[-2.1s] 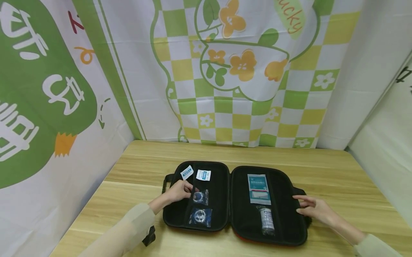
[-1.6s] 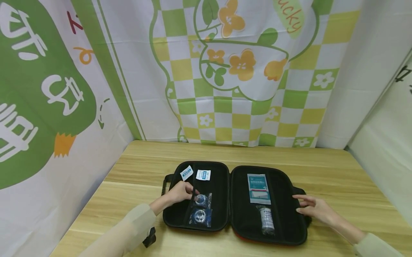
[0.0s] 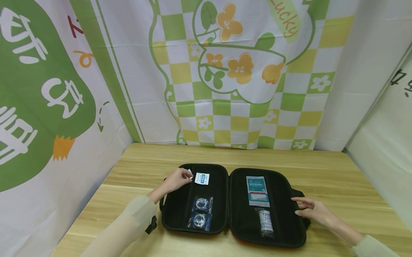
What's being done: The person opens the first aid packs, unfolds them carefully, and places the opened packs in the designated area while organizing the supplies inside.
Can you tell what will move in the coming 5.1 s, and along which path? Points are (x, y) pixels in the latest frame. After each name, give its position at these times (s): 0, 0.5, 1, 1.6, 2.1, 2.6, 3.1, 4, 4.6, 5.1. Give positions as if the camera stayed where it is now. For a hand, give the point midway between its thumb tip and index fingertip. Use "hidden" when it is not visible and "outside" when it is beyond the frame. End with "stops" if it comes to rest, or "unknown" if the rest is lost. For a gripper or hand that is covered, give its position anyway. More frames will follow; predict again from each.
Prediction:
white and blue wipe packet: (202, 178) (202, 178) (202, 179) (202, 179) (203, 180) (203, 180) (203, 180) (196, 178) (186, 180) (180, 184)
left hand: (195, 177) (201, 175) (204, 177) (204, 179) (204, 180) (204, 179) (204, 176) (196, 171) (185, 174) (179, 176)

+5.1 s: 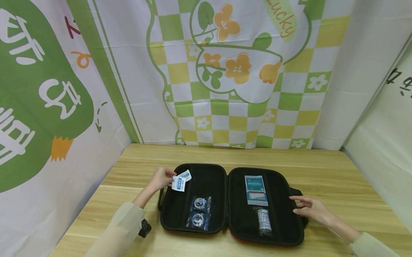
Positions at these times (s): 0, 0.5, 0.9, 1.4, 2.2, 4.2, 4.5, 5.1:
white and blue wipe packet: (178, 183) (180, 187) (182, 188) (188, 188) (194, 188) (200, 190) stops
left hand: (178, 176) (181, 181) (181, 182) (187, 183) (191, 185) unknown

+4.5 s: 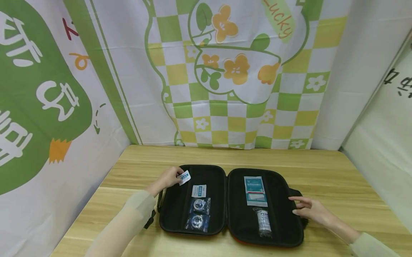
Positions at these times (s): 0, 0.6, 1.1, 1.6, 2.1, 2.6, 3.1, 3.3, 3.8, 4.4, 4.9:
white and blue wipe packet: (184, 178) (185, 178) (185, 179) (183, 177) (180, 175) (178, 176) (181, 178) (182, 178) (184, 178) (192, 179) (195, 179)
left hand: (187, 176) (188, 177) (186, 175) (185, 171) (180, 170) (178, 170) (179, 171) (181, 171) (182, 170) (190, 173) (192, 173)

